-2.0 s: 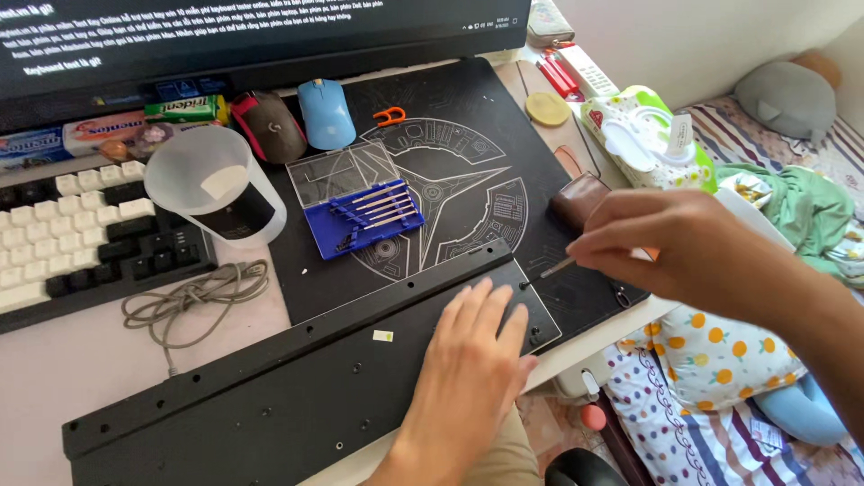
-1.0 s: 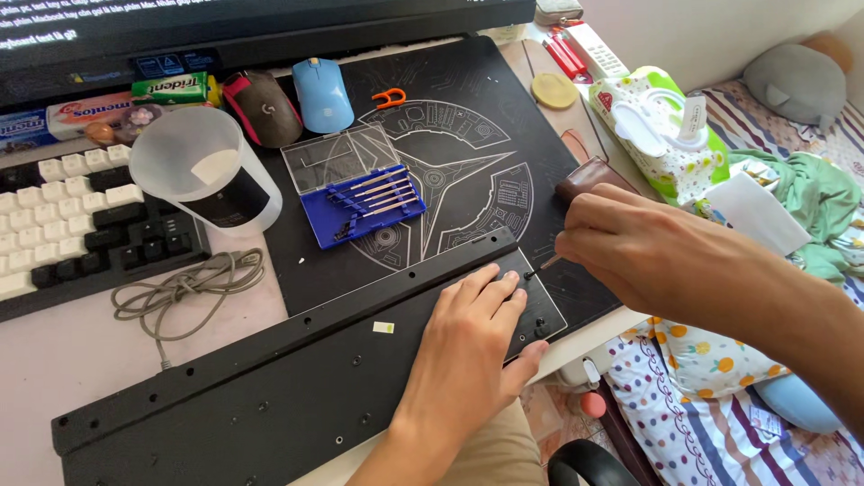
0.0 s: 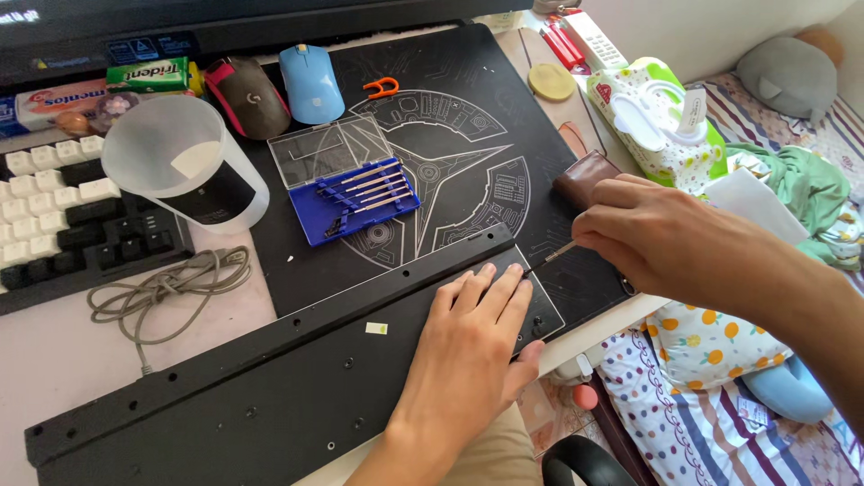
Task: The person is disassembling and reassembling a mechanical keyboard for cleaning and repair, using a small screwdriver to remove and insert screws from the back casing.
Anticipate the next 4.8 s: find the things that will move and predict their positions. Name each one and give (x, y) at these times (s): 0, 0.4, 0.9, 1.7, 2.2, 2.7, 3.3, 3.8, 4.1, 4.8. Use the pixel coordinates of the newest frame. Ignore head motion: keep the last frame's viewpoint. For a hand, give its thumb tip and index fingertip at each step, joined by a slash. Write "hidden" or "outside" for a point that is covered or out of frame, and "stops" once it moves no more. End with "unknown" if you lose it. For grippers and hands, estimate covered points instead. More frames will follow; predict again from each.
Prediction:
small silver screwdriver: (555, 254) (547, 260) hidden hidden hidden (560, 322) (551, 317) hidden hidden hidden
left hand: (539, 347)/(528, 282) (538, 346)/(528, 283) (537, 345)/(526, 289) (538, 348)/(525, 292) (544, 348)/(532, 293) (547, 353)/(535, 321) (544, 352)/(532, 322) (543, 352)/(540, 322) (542, 352)/(539, 324) (540, 353)/(526, 304)
right hand: (581, 242)/(584, 246) (570, 263)/(577, 266) (532, 278)/(554, 256) (532, 276)/(566, 269) (608, 299)/(589, 309) (603, 305)/(588, 326) (599, 305)/(583, 321) (599, 301)/(577, 319) (575, 307)/(561, 309) (558, 322)/(600, 320)

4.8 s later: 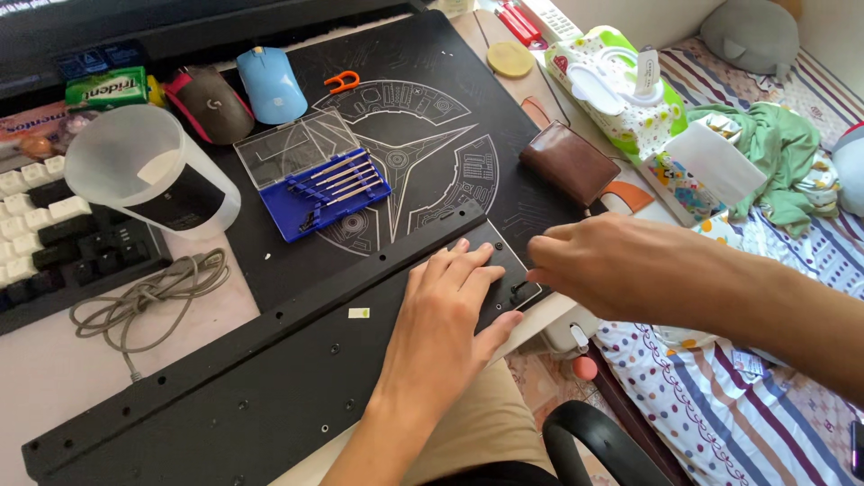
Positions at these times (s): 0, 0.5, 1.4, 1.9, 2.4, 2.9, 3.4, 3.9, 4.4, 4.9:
small silver screwdriver: hidden hidden (520, 287) (493, 251) outside outside outside outside hidden hidden
left hand: (518, 316)/(501, 272) (518, 316)/(502, 271) (519, 316)/(502, 274) (438, 420)/(422, 375) outside outside outside outside outside outside
right hand: (532, 285)/(571, 278) (560, 277)/(560, 283) (520, 278)/(574, 278) (505, 248)/(513, 243) outside outside (37, 485)/outside (42, 481)/(70, 478) outside outside

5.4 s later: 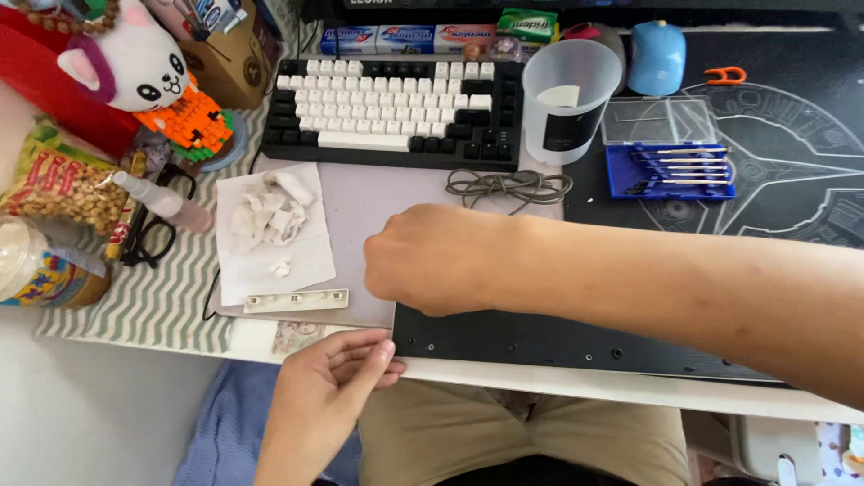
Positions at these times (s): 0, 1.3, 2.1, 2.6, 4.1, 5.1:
left hand: (387, 349)/(393, 338) (392, 348)/(383, 333) (394, 350)/(384, 333) (390, 350)/(381, 334) (383, 349)/(383, 333) (392, 329)/(373, 313)
right hand: (431, 272)/(433, 285) (446, 299)/(439, 330) (432, 309)/(437, 335) (426, 316)/(429, 335) (415, 327)/(414, 337) (594, 235)/(596, 239)

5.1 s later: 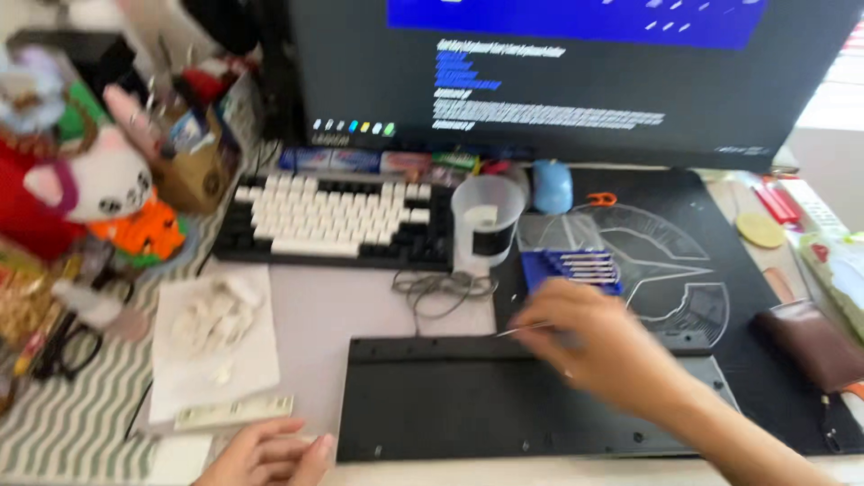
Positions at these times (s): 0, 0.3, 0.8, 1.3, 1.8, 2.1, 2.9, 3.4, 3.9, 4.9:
small silver screwdriver: (520, 329) (632, 300) (615, 312) stops
left hand: (342, 433)/(322, 417) (425, 357)/(417, 353) (524, 366)/(521, 363) (504, 359)/(501, 354) (490, 373)/(491, 369) (463, 381)/(468, 378) (443, 390)/(447, 389) (454, 393)/(457, 389) (451, 359)/(454, 354) (357, 331)/(368, 322)
right hand: (517, 333)/(519, 336) (631, 296)/(628, 297) (581, 265)/(575, 258) (588, 308)/(572, 241) (594, 301)/(564, 252) (590, 303)/(556, 257) (590, 305)/(561, 263) (564, 300)/(557, 297) (567, 299)/(572, 301) (566, 291)/(572, 290)

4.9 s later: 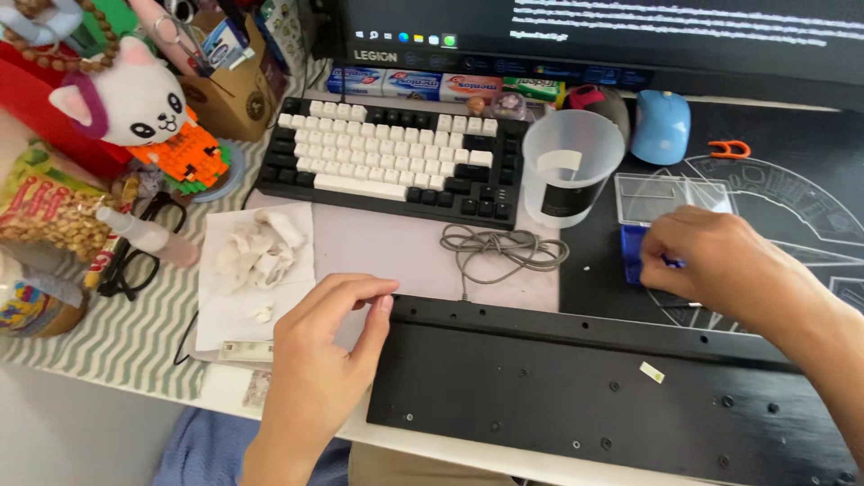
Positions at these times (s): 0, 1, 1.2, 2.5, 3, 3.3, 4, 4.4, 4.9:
left hand: (384, 299)/(399, 290) (566, 360)/(569, 363) (539, 360)/(539, 365) (383, 330)/(391, 332) (456, 371)/(451, 381) (419, 341)/(421, 329) (447, 351)/(448, 324) (445, 349)/(447, 323) (447, 350)/(447, 317)
right hand: (652, 266)/(660, 265) (604, 398)/(592, 375) (585, 390)/(581, 378) (460, 318)/(450, 308) (464, 371)/(459, 367) (482, 315)/(481, 312) (508, 309)/(500, 303) (642, 266)/(631, 256) (634, 274)/(624, 267)

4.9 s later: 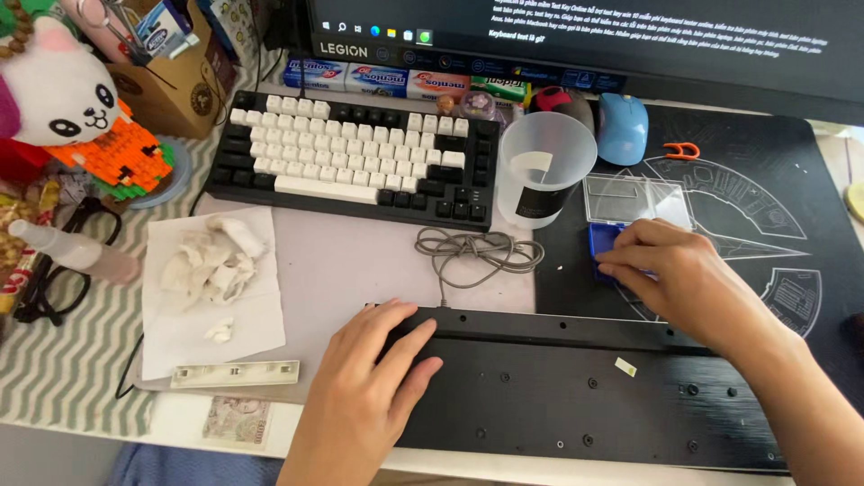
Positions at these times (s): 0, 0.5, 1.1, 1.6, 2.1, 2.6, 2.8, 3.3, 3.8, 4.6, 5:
small black screws: hidden hidden hidden hidden hidden hidden hidden (592, 378) (553, 386) (590, 406) hidden
left hand: (434, 360)/(432, 326) (440, 359)/(441, 324) (438, 359)/(439, 320) (436, 354)/(437, 322) (432, 355)/(429, 316) (428, 353)/(427, 313) (442, 357)/(448, 322) (551, 344)/(593, 336) (539, 361)/(581, 342) (568, 368)/(616, 362) (633, 407)/(682, 391)
right hand: (608, 272)/(598, 265) (586, 308)/(579, 307) (572, 329)/(562, 326) (651, 270)/(638, 264) (607, 275)/(597, 264) (610, 278)/(607, 275) (616, 271)/(611, 267) (622, 376)/(587, 371) (702, 332)/(690, 318) (738, 363)/(721, 339) (695, 445)/(680, 424)

